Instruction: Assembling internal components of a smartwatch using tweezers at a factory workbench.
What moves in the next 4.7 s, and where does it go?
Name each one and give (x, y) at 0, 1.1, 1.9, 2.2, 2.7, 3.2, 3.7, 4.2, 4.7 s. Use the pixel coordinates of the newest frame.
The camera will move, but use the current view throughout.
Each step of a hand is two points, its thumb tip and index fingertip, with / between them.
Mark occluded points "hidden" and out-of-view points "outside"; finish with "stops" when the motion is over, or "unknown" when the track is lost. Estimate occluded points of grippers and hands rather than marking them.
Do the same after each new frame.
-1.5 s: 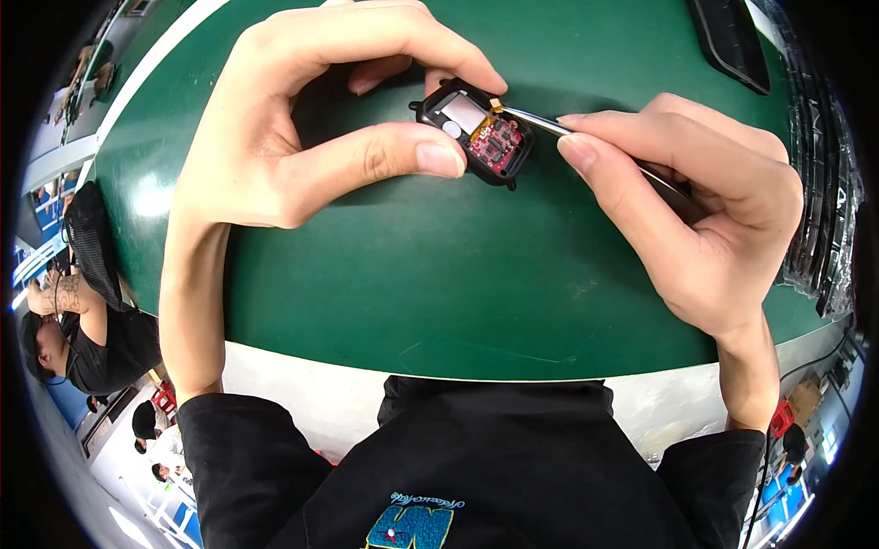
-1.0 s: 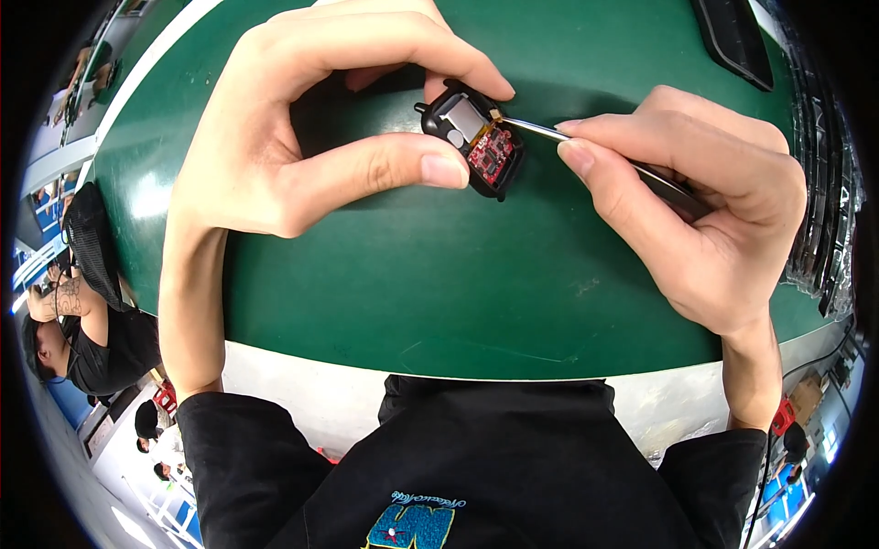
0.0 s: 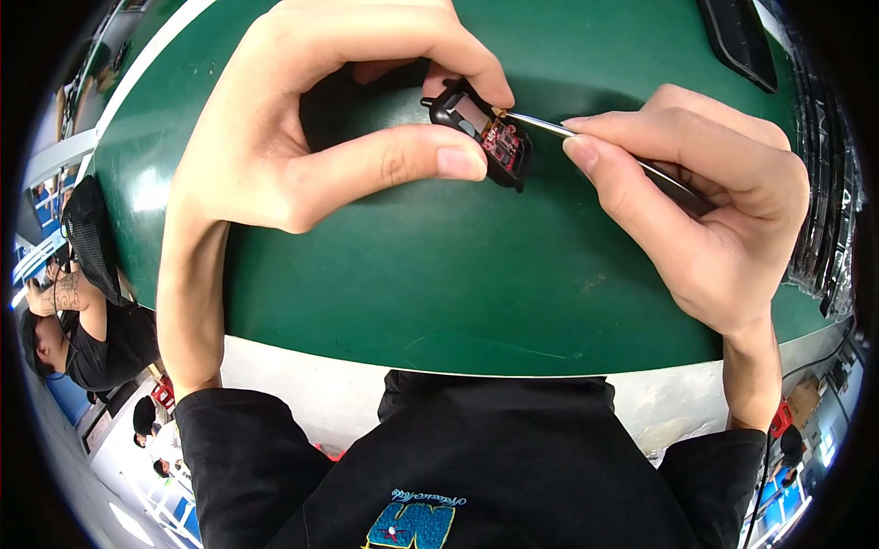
metal tweezers: (610, 151) (613, 151) (614, 156) (617, 154) (622, 154) (619, 155) (626, 165) (601, 166) (600, 153)
left hand: (428, 184)/(471, 94) (453, 191)/(486, 96) (502, 179)/(520, 99) (478, 171)/(493, 98) (451, 191)/(494, 98) (487, 198)/(510, 116) (433, 196)/(491, 98) (430, 203)/(477, 97) (438, 209)/(480, 87)
right hand: (593, 157)/(578, 130) (598, 155)/(583, 128) (599, 155)/(586, 129) (604, 157)/(592, 122) (606, 157)/(589, 127) (602, 155)/(585, 129) (623, 161)/(614, 121) (604, 173)/(598, 129) (604, 159)/(594, 127)

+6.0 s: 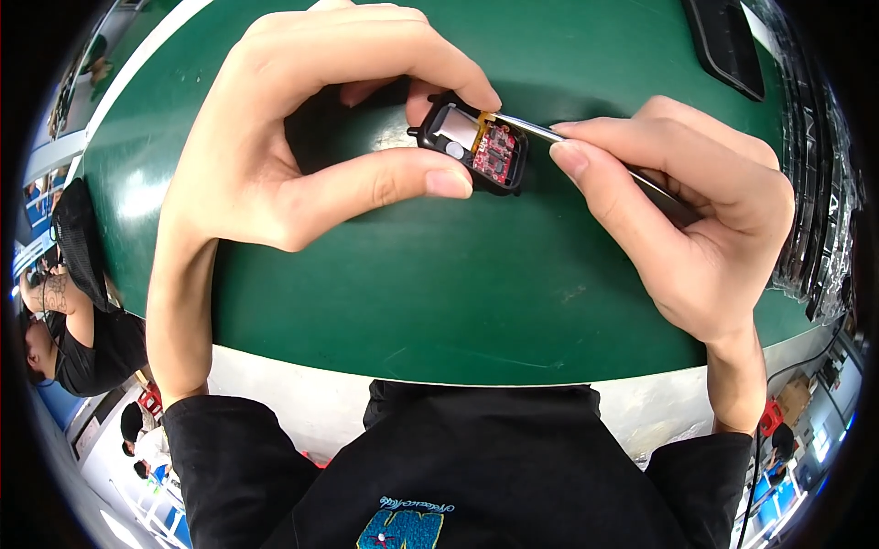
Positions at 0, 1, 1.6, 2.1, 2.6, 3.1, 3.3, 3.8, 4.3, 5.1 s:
metal tweezers: (604, 155) (618, 156) (581, 171) (625, 114) (629, 116) (602, 177) (586, 174) (579, 165) (571, 156) (574, 178)
open black smartwatch case with red board: (472, 144) (460, 80) (470, 11) stops
open black smartwatch case with red board: hidden hidden hidden (471, 187) (443, 154) (447, 171) (448, 168) (452, 158) (453, 156) (433, 180)
left hand: (421, 207)/(464, 96) (412, 124)/(470, 30) outside (489, 244)/(517, 185) (424, 193)/(442, 102) (431, 225)/(456, 119) (436, 238)/(451, 117) (418, 223)/(437, 97) (415, 219)/(428, 103) (420, 255)/(439, 114)
right hand: (580, 158)/(572, 136) (589, 149)/(587, 130) (551, 169)/(545, 147) (601, 101)/(591, 87) (602, 114)/(598, 103) (582, 173)/(575, 154) (569, 173)/(557, 153) (569, 164)/(558, 139) (561, 159)/(543, 128) (552, 183)/(541, 157)

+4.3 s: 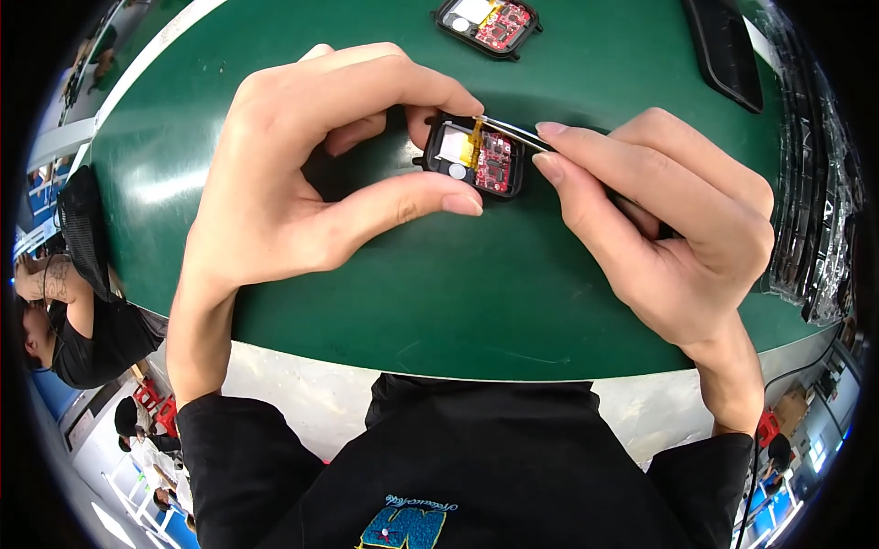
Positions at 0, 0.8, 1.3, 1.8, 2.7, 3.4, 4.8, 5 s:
metal tweezers: (580, 162) (582, 182) (585, 184) (619, 144) hidden (608, 119) (616, 139) (630, 126)
open black smartwatch case with red board: (488, 22) (488, 22) (488, 22) (488, 22) (488, 22) (488, 22) (521, 113) (519, 110)
open black smartwatch case with red board: (474, 156) (455, 178) (459, 182) (462, 179) (852, 302) (832, 290) hidden hidden
left hand: (430, 218)/(446, 107) (435, 251)/(457, 118) (443, 247)/(457, 134) (424, 232)/(469, 117) unknown
right hand: (570, 164)/(555, 134) (561, 186)/(551, 162) (564, 185)/(552, 161) (597, 152)/(586, 127) (554, 110)/(548, 90) (576, 121)/(561, 113) (602, 133)/(599, 118) (614, 123)/(613, 104)

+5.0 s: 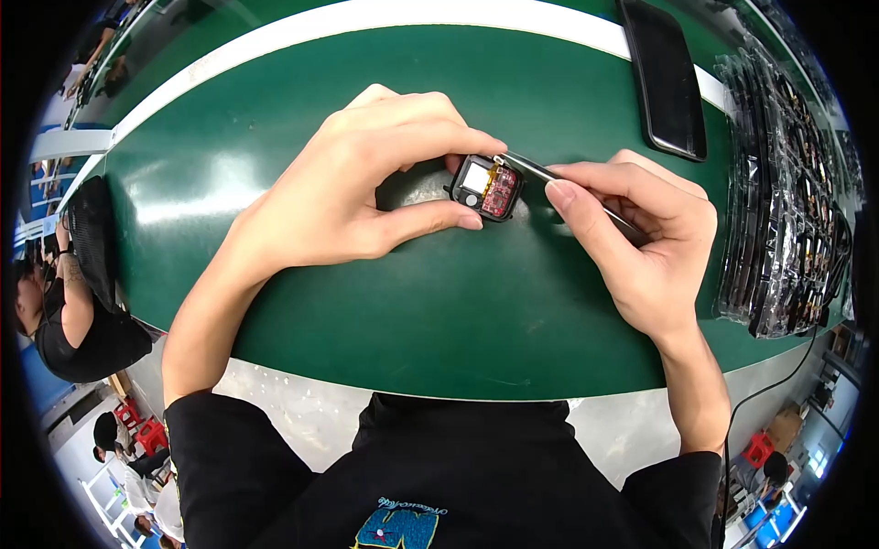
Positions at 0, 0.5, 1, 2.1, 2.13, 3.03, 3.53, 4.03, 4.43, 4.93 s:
metal tweezers: (577, 192) (579, 178) (569, 175) (558, 273) (558, 273) (558, 273) (558, 273) (556, 239) (563, 180) (548, 183)
open black smartwatch case with red board: (486, 188) (484, 200) (485, 205) (479, 215) (478, 213) (476, 202) (475, 202) (464, 188) (463, 182) (464, 175)
tiny beige scrap of adhesive backing: hidden hidden hidden hidden hidden (504, 270) (536, 202) (536, 202) (536, 202) hidden
left hand: (458, 223)/(500, 151) (468, 182)/(495, 163) (467, 185)/(481, 174) (465, 187)/(476, 174) (463, 185)/(474, 171) (448, 184)/(484, 127) (438, 226)/(477, 159) (435, 219)/(464, 156) (432, 216)/(464, 149) (432, 209)/(465, 144)
right hand: (562, 192)/(562, 177) (577, 175)/(579, 153) (520, 179)/(520, 168) (499, 180)/(504, 184) (499, 179)/(504, 183) (514, 254)/(527, 269) (550, 187)/(585, 191) (564, 239)/(576, 237) (555, 190)/(546, 167) (534, 188)/(527, 175)

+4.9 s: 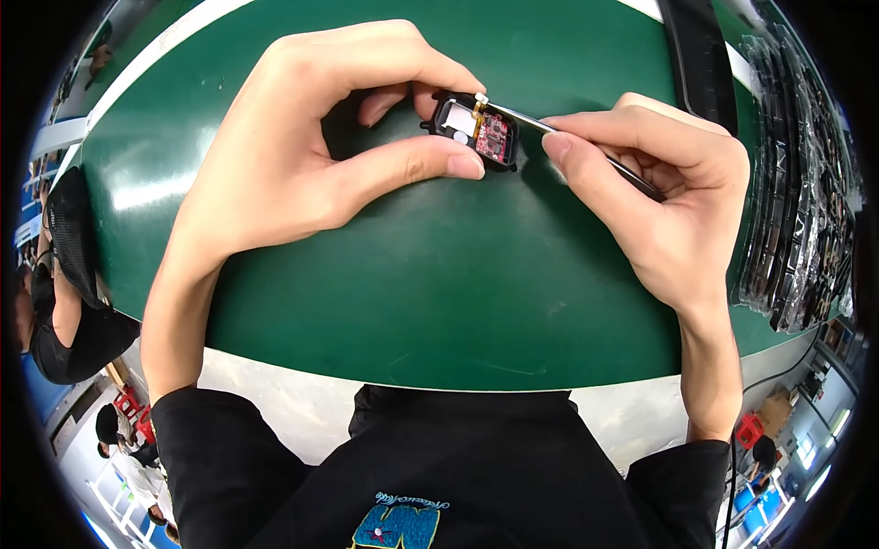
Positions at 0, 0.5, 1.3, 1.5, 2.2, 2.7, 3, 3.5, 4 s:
metal tweezers: (577, 144) (572, 146) (573, 145) (567, 143) (566, 148) (571, 151) (567, 155) stops
open black smartwatch case with red board: (474, 130) (473, 130) (477, 123) (463, 126) (455, 135) (460, 134) (454, 136) stops
left hand: (433, 171)/(475, 95) (432, 177)/(477, 96) (424, 162)/(463, 86) (409, 163)/(460, 81) (405, 180)/(452, 93) (408, 172)/(456, 92) (399, 174)/(452, 93) stops
right hand: (557, 150)/(549, 135) (558, 149)/(548, 129) (559, 140)/(550, 106) (562, 141)/(548, 114) (557, 150)/(541, 126) (567, 158)/(548, 131) (558, 154)/(541, 130) stops

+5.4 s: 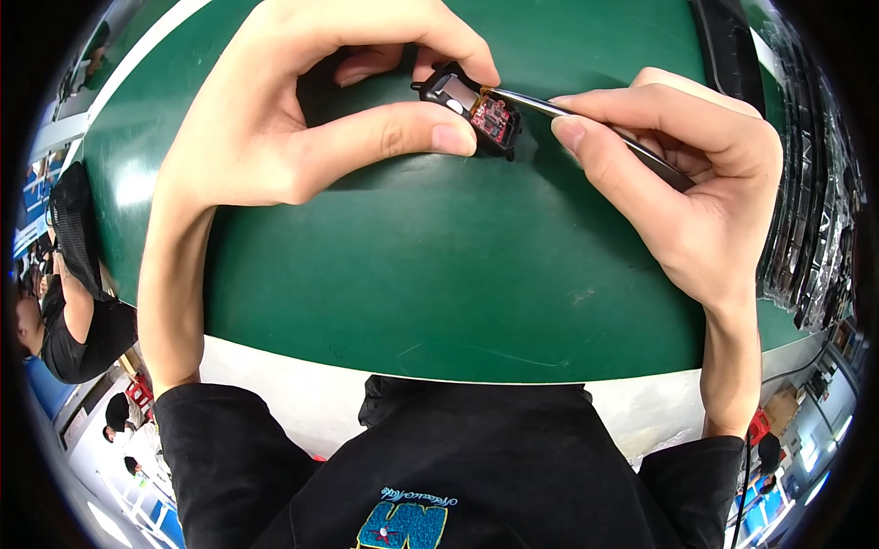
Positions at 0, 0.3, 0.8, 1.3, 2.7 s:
metal tweezers: (599, 130) (600, 130) (590, 134) (593, 133) (589, 52)
open black smartwatch case with red board: (470, 110) (471, 109) (468, 108) (475, 106) (435, 5)
left hand: (426, 154)/(477, 75) (426, 154)/(477, 71) (425, 155)/(474, 73) (426, 157)/(478, 62) (447, 71)/outside
right hand: (570, 134)/(562, 112) (575, 134)/(569, 112) (573, 138)/(559, 116) (576, 136)/(565, 113) (587, 53)/(574, 42)

